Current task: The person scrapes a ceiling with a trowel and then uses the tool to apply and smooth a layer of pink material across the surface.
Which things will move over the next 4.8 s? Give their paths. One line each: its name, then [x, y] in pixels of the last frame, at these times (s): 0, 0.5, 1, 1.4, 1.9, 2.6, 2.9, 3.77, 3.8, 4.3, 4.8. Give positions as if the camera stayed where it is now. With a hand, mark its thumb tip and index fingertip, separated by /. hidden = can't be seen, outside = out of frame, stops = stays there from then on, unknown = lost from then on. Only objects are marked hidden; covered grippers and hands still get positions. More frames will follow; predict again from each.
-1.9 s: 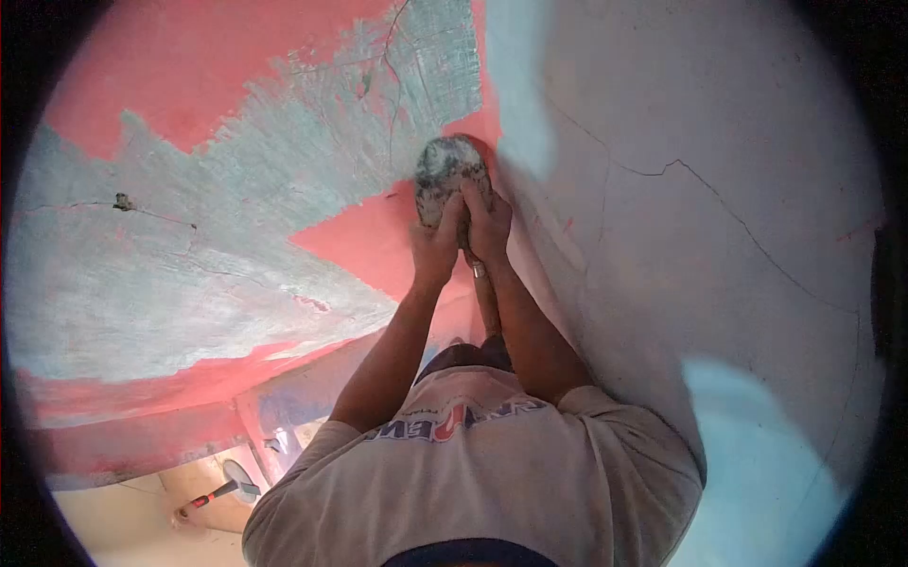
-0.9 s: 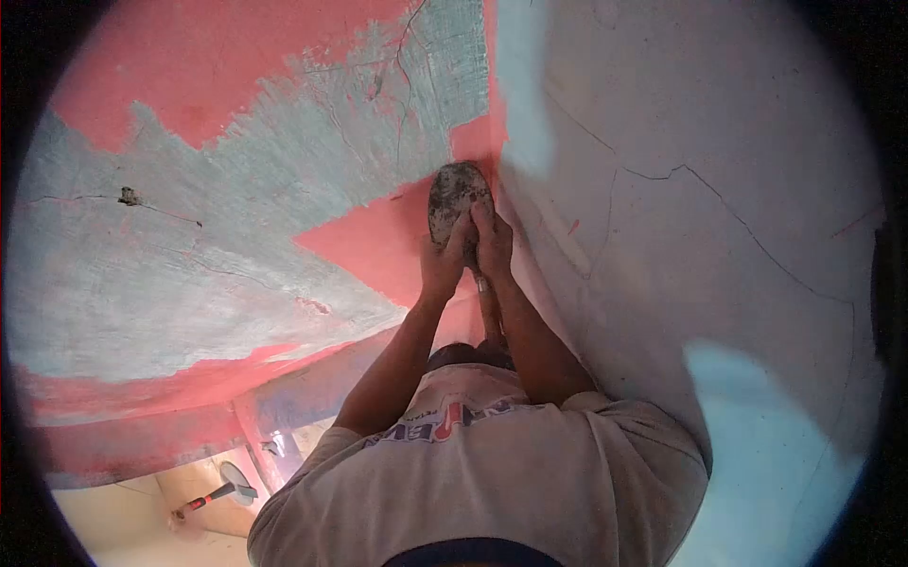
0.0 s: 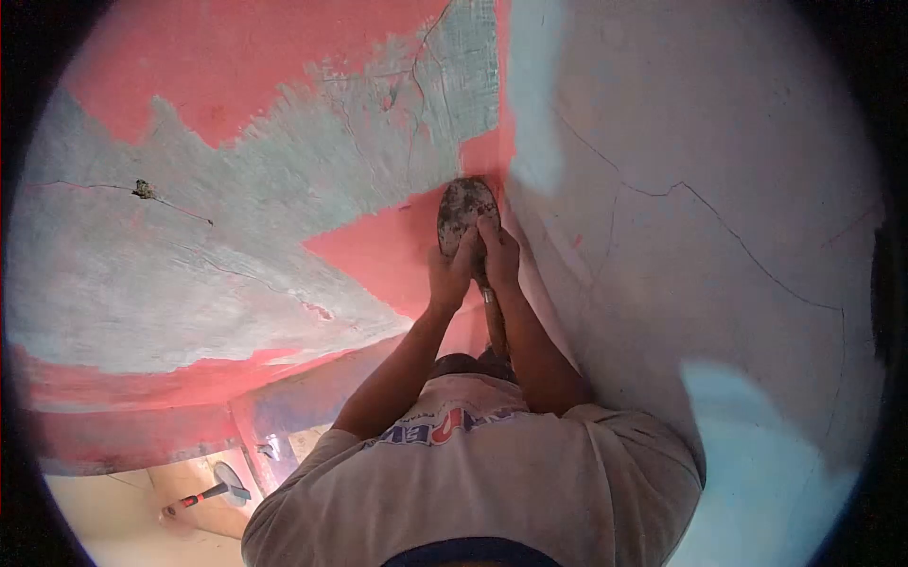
metal trowel with wooden handle: [468, 213] [467, 213] [467, 210] [467, 208] [466, 213] [468, 197] [465, 197] [464, 205] [464, 207] [469, 193] [467, 213]
right hand: [482, 217]/[475, 223] [483, 220]/[475, 226] [483, 213]/[476, 218] [484, 214]/[477, 220] [482, 216]/[475, 216] [486, 206]/[476, 208] [483, 207]/[472, 214] [484, 201]/[474, 200] stops

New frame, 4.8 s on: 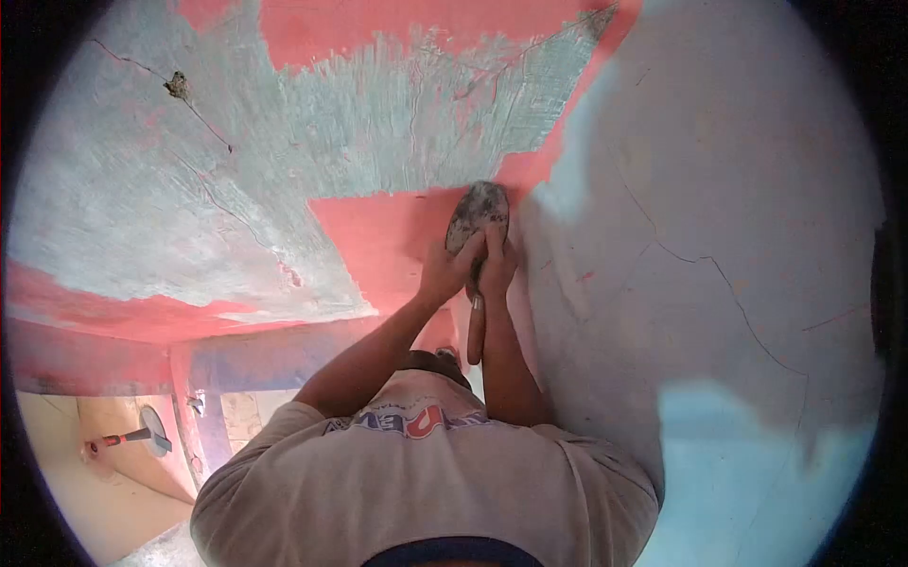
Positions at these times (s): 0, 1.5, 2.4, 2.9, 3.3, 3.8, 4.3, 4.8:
metal trowel with wooden handle: [478, 220] [455, 226] [465, 225] [450, 225] [455, 226] [492, 218] [488, 214] [475, 216]
left hand: [481, 237]/[481, 241] [458, 255]/[456, 232] [470, 228]/[477, 201] [461, 234]/[474, 204] [467, 231]/[476, 201] [485, 226]/[496, 199] [485, 222]/[496, 193] [470, 224]/[481, 194]
right hand: [495, 223]/[486, 215] [467, 226]/[444, 229] [462, 211]/[472, 200] [449, 220]/[461, 206] [462, 214]/[476, 198] [478, 222]/[485, 207] [482, 228]/[487, 213] [485, 231]/[488, 217]

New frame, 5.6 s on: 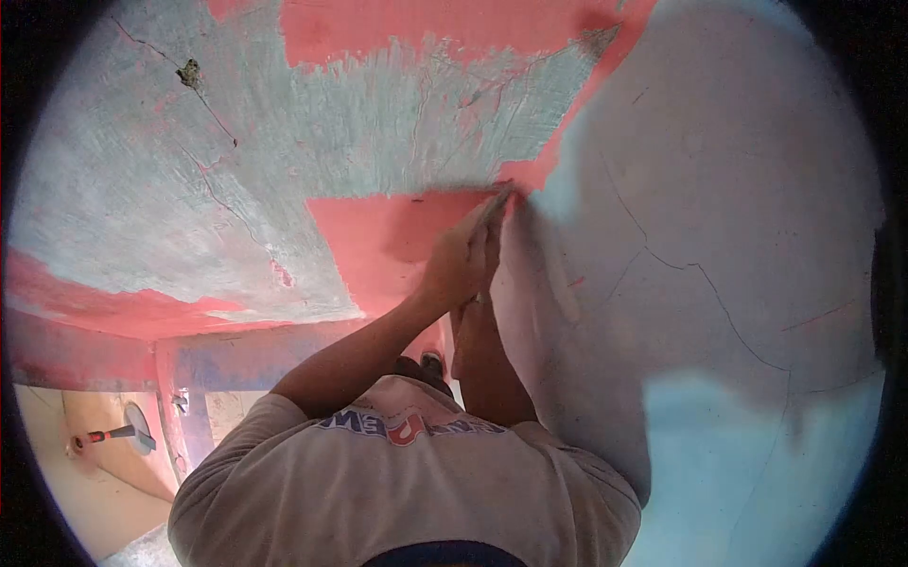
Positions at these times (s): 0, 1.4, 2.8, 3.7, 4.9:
metal trowel with wooden handle: [485, 221] [493, 217] [487, 220] [468, 219] [462, 226]
left hand: [486, 225]/[500, 195] [493, 227]/[500, 203] [497, 228]/[507, 201] [470, 234]/[475, 209] [458, 247]/[467, 206]
right hand: [482, 235]/[481, 222] [485, 204]/[505, 193] [478, 214]/[502, 193] [481, 218]/[491, 198] [475, 215]/[488, 188]

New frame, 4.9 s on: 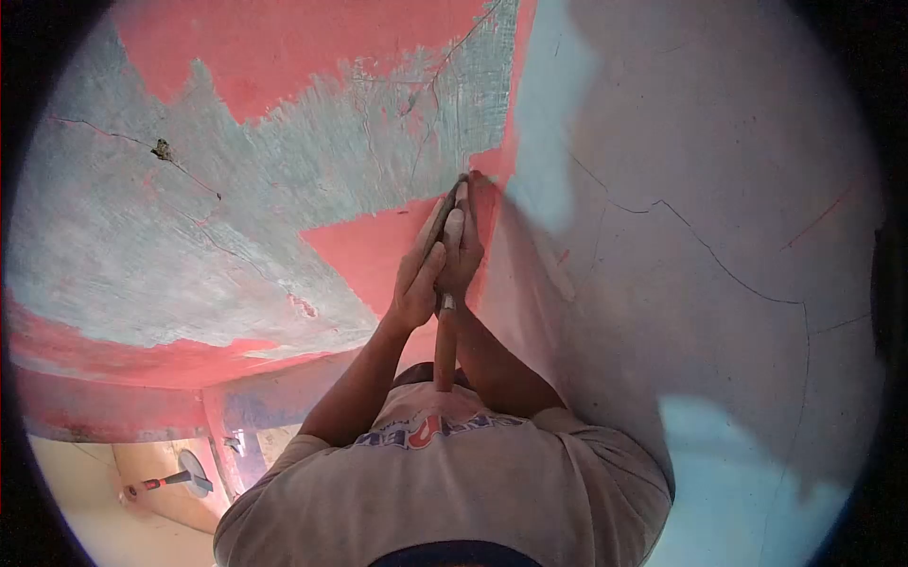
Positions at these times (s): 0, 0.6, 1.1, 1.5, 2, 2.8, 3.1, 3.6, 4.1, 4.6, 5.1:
metal trowel with wooden handle: [441, 227] [430, 221] [453, 214] [452, 215] [439, 227] [468, 219] [465, 219] [457, 220] [461, 220] [474, 215] [437, 233]
left hand: [437, 248]/[442, 207] [418, 241]/[429, 203] [450, 230]/[454, 196] [451, 232]/[455, 199] [446, 246]/[442, 208] [464, 236]/[464, 196] [461, 243]/[461, 202] [461, 238]/[461, 197] [461, 240]/[461, 201] [464, 239]/[465, 201] [437, 253]/[439, 215]
right hand: [451, 213]/[461, 184] [430, 219]/[454, 187] [467, 201]/[483, 177] [468, 203]/[483, 178] [449, 214]/[458, 187] [476, 201]/[488, 179] [477, 199]/[489, 178] [478, 196]/[489, 176] [477, 201]/[489, 179] [482, 201]/[491, 180] [450, 224]/[459, 199]

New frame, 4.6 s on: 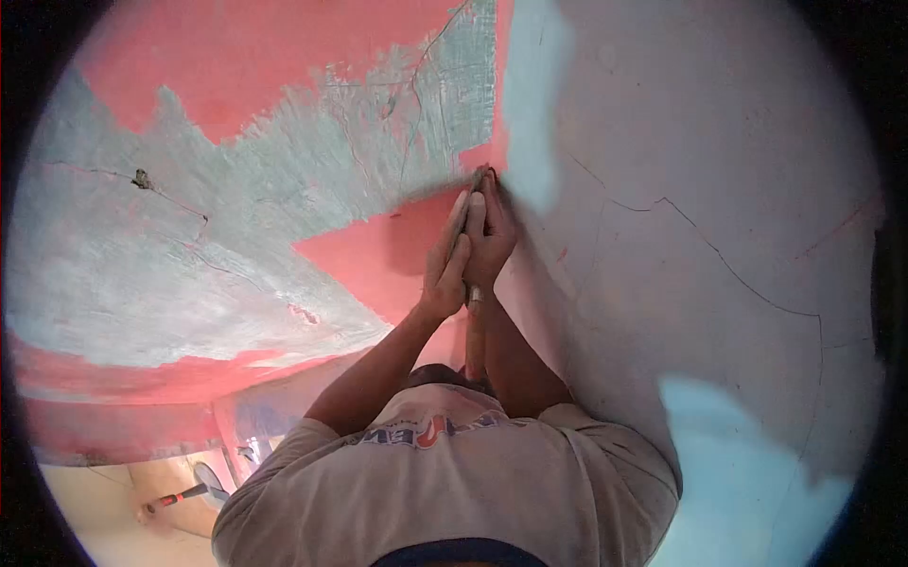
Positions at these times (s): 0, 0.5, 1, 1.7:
metal trowel with wooden handle: [467, 214] [431, 235] [419, 220] [447, 211]
left hand: [458, 240]/[457, 200] [432, 257]/[431, 217] [418, 250]/[417, 211] [439, 241]/[437, 199]
right hand: [474, 199]/[483, 177] [444, 225]/[451, 198] [430, 217]/[445, 184] [454, 203]/[463, 176]

